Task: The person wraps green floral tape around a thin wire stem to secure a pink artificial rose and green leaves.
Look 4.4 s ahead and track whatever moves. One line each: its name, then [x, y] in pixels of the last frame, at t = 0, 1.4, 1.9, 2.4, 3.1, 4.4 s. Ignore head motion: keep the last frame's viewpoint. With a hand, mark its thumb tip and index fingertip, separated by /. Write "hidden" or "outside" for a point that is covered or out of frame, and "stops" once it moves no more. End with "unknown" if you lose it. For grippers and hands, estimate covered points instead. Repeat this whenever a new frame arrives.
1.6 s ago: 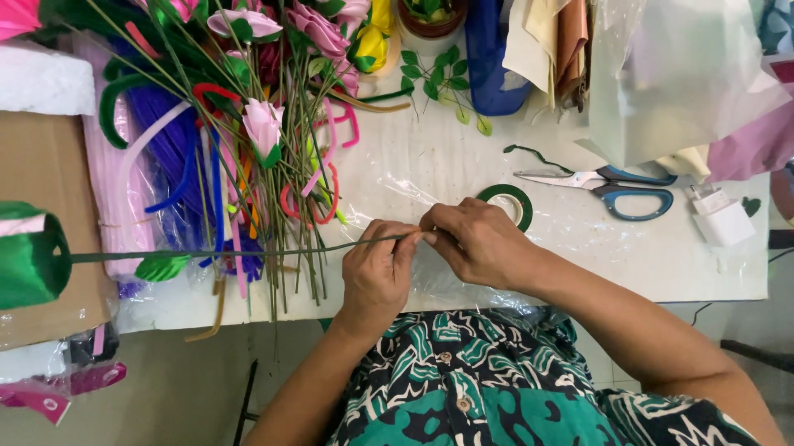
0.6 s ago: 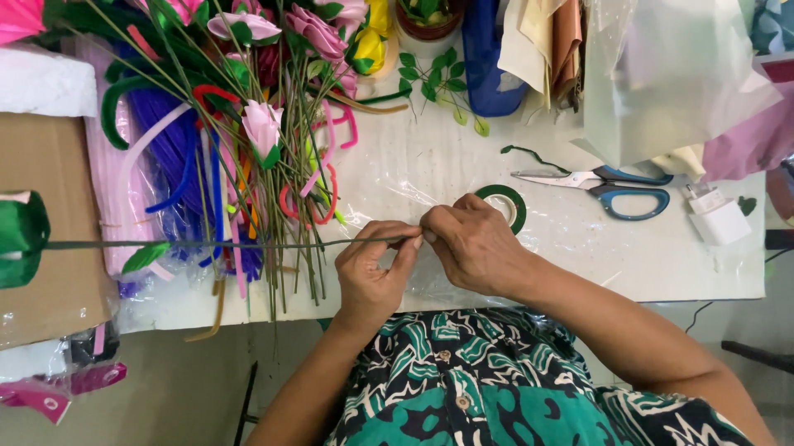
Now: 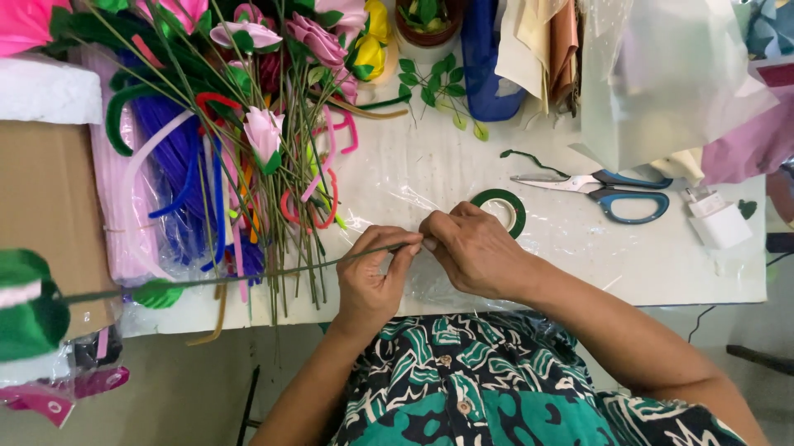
pink artificial rose on a green wire stem: [192, 284] [203, 228] [195, 300] [184, 294] [181, 233] [212, 151]
left hand: [414, 241]/[422, 238] [407, 247]/[410, 247] [402, 238]/[397, 245] [391, 239]/[388, 263] [388, 247]/[392, 245] [399, 262]/[414, 258]
right hand: [424, 243]/[431, 245] [435, 238]/[417, 230] [436, 257]/[414, 232] [422, 261]/[407, 261] [420, 260]/[417, 270] [415, 270]/[427, 292]

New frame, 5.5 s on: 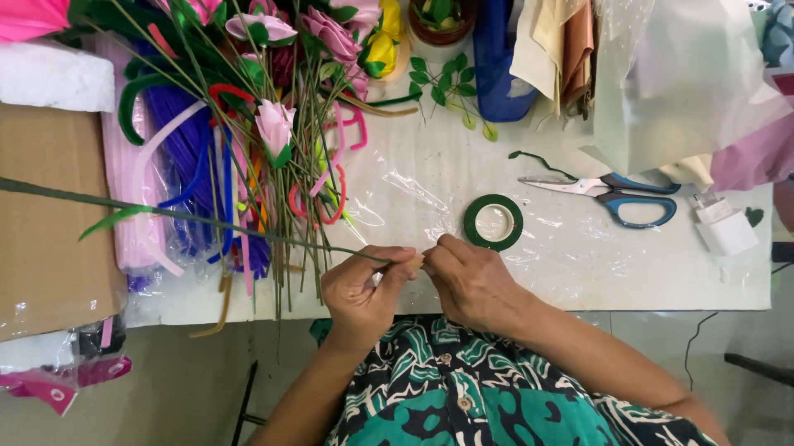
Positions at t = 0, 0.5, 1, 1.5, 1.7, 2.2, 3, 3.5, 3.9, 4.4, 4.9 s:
pink artificial rose on a green wire stem: [186, 217] [183, 234] [197, 195] [199, 285] [205, 264] [222, 147] [216, 188] [257, 157] [227, 201] [236, 173] [232, 266]
left hand: [416, 258]/[411, 254] [413, 258]/[416, 256] [431, 263]/[427, 257] [432, 255]/[434, 253] [435, 255]/[432, 253] [443, 264]/[453, 254] [441, 257]/[444, 254] [442, 252]/[449, 232] [431, 236]/[434, 232] [437, 238]/[440, 233] [443, 255]/[456, 237]
right hand: [432, 266]/[432, 277] [431, 265]/[437, 277] [435, 266]/[434, 280] [442, 258]/[449, 272] [445, 260]/[450, 267] [448, 268]/[446, 279] [457, 258]/[456, 278] [463, 253]/[461, 281] [464, 251]/[464, 262] [471, 245]/[466, 259] [473, 241]/[467, 265]

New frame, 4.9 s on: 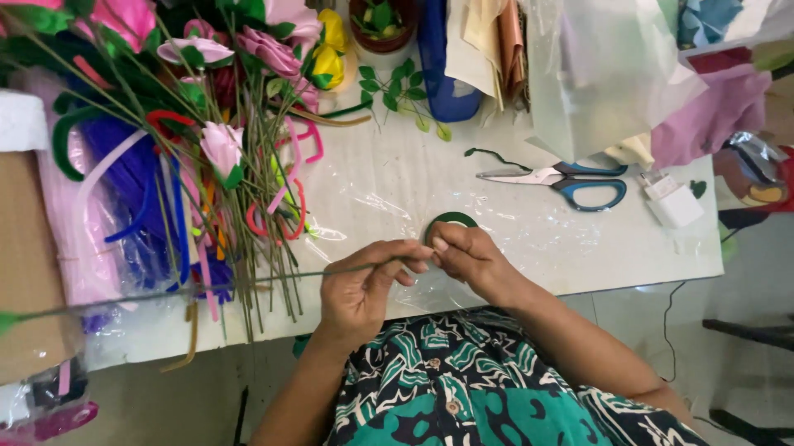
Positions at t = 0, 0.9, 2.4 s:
pink artificial rose on a green wire stem: [186, 291] [229, 268] [319, 255]
left hand: [398, 257]/[411, 237] [388, 252]/[405, 242] [396, 229]/[389, 230]
right hand: [434, 239]/[432, 263] [430, 244]/[438, 262] [456, 220]/[449, 209]

